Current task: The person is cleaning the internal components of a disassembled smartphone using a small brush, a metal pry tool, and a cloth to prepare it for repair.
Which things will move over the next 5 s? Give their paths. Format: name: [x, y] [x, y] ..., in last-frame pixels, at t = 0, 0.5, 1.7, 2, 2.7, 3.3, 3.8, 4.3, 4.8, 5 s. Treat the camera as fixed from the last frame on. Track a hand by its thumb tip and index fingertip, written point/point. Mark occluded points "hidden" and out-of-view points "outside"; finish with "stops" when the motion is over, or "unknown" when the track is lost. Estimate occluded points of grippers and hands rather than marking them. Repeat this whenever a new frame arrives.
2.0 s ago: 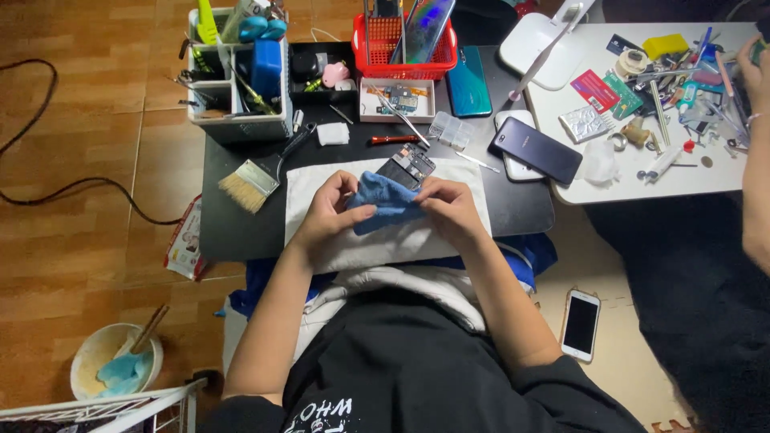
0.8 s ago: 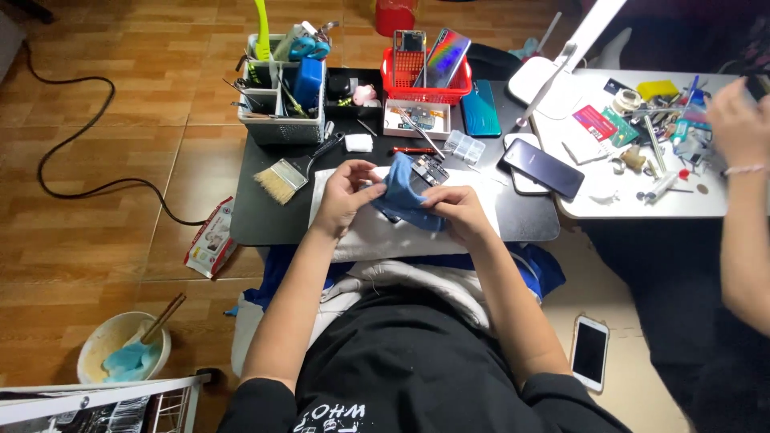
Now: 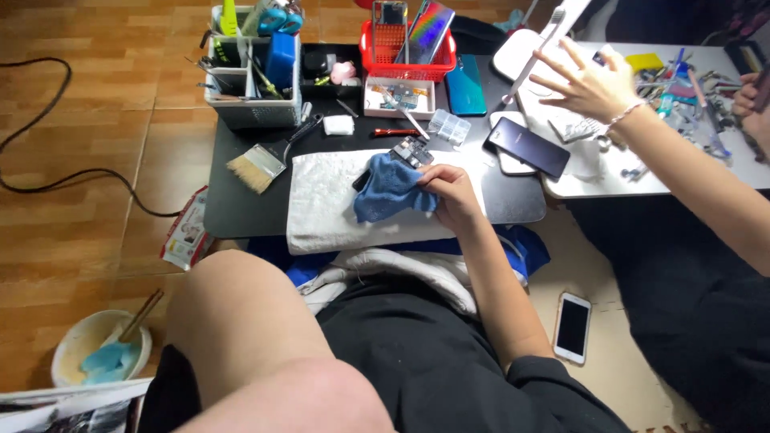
blue cloth: [391, 189] [390, 191] [410, 188] [406, 192] [420, 167] [503, 105] stops
disassembled smartphone: [395, 165] [395, 165] [395, 165] [395, 165] [387, 179] [399, 175] [397, 184] stops
metal pry tool: [407, 117] [407, 117] [407, 117] [407, 117] [407, 117] [407, 117] [407, 117] [417, 118] [460, 120] [443, 153]
left hand: [273, 225]/[200, 240] [256, 197]/[221, 202] [390, 192]/[372, 154] [394, 197]/[370, 158] [396, 203]/[376, 163] [396, 215]/[376, 166] [385, 214]/[381, 167] [390, 207]/[380, 168] [377, 184]/[364, 156] [360, 171]/[354, 151]
right hand: [418, 189]/[420, 184] [417, 188]/[416, 179] [435, 186]/[424, 156] [432, 187]/[418, 161] [451, 167]/[453, 141] [467, 141]/[460, 131] [429, 151]/[417, 139] [432, 152]/[426, 136] [470, 128]/[479, 118] [449, 153]/[453, 142]

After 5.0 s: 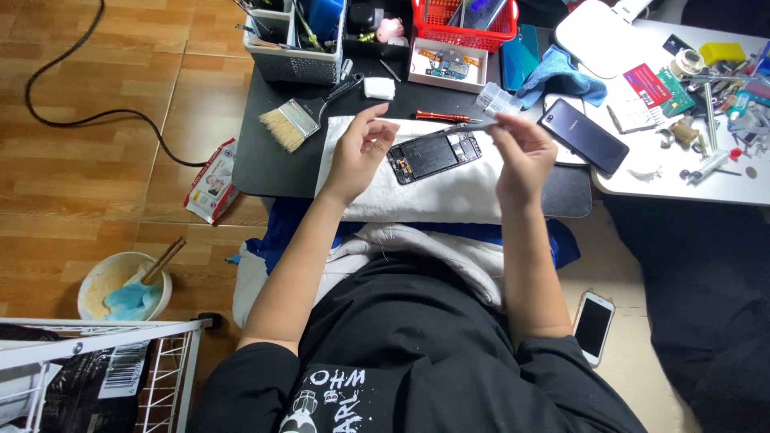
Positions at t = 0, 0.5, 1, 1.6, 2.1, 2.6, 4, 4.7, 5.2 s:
metal pry tool: [484, 125] [453, 150] [527, 133] [527, 143] [525, 142] [526, 142] [486, 181] [490, 175] [490, 172]
left hand: [393, 134]/[389, 112] [410, 160]/[408, 155] [405, 143]/[404, 153] [451, 176]/[451, 151] [683, 301]/[699, 243] [621, 416]/[613, 396] [411, 184]/[386, 151] stops
right hand: [491, 125]/[498, 113] [471, 138]/[454, 130] [538, 128]/[520, 120] [523, 135]/[514, 127] [521, 135]/[510, 129] [525, 137]/[512, 131] [463, 160]/[459, 172] stops

